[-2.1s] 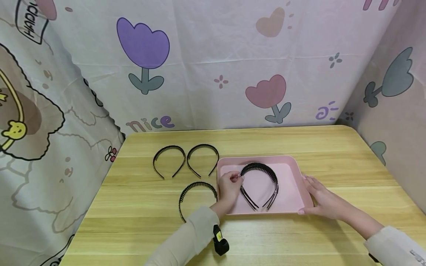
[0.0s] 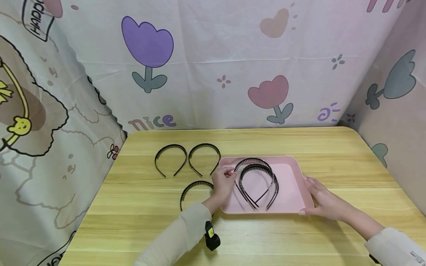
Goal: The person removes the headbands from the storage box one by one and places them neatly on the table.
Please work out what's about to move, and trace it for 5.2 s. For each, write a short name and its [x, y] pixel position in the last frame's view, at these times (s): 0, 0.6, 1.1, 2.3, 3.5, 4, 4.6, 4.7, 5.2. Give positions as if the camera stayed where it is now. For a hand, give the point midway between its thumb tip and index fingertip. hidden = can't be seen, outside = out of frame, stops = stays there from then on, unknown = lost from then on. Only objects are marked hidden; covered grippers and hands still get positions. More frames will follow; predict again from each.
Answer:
black toothed headband: [254, 178] [244, 176] [232, 175] [210, 179] [179, 188] [169, 193] [161, 196] [161, 197] [160, 201]
left hand: [232, 172] [222, 170] [210, 170] [188, 175] [155, 187] [145, 192] [137, 196] [136, 196] [135, 200]

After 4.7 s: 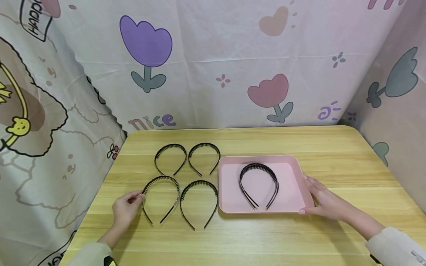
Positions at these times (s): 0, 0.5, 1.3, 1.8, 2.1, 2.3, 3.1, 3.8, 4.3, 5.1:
black toothed headband: [160, 197] [160, 200] [160, 201] [160, 201] [160, 202] [159, 202] [160, 205] stops
left hand: [136, 196] [135, 200] [135, 202] [136, 202] [136, 202] [136, 202] [134, 203] [134, 204] [133, 205] [132, 198]

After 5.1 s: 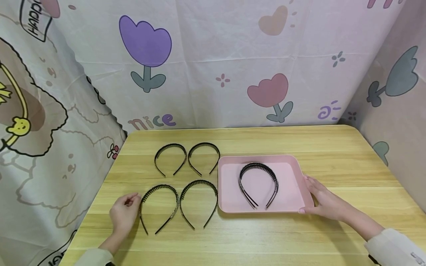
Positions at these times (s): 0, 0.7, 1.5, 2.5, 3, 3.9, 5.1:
left hand: [132, 197] [148, 187] [176, 183] [216, 176] [232, 176] [238, 177] [238, 179]

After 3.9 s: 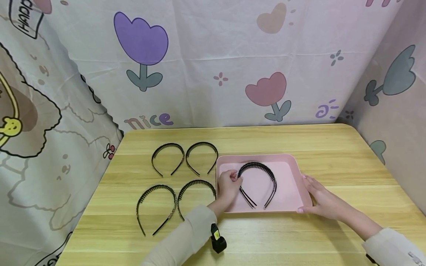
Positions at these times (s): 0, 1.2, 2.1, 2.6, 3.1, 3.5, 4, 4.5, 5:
black toothed headband: [257, 183] [256, 182] [254, 179] [248, 174] [235, 172] [224, 173] [203, 172] [184, 171] [170, 170]
left hand: [237, 177] [237, 179] [233, 178] [226, 172] [213, 166] [202, 166] [182, 166] [160, 167] [146, 165]

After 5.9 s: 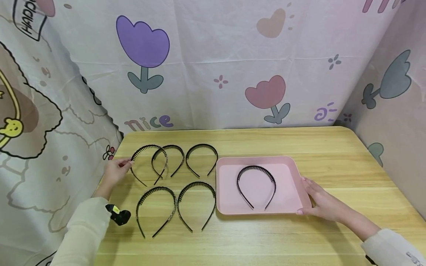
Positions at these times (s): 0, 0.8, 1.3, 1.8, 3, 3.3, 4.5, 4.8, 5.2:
black toothed headband: [149, 163] [133, 167] [130, 167] [129, 168] [134, 166] stops
left hand: [125, 161] [106, 168] [105, 169] [104, 169] [117, 182] [116, 182] [122, 163] [146, 159] [175, 162]

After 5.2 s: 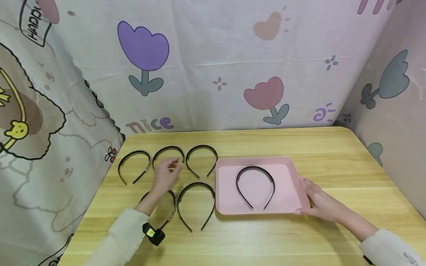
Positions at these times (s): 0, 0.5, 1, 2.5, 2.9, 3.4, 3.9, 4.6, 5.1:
black toothed headband: [256, 186] [256, 186] [256, 186] [255, 186] [256, 186] [255, 186] [255, 188] [250, 181] [242, 182]
left hand: [175, 163] [194, 165] [215, 166] [234, 183] [235, 184] [234, 185] [234, 185] [228, 179] [219, 180]

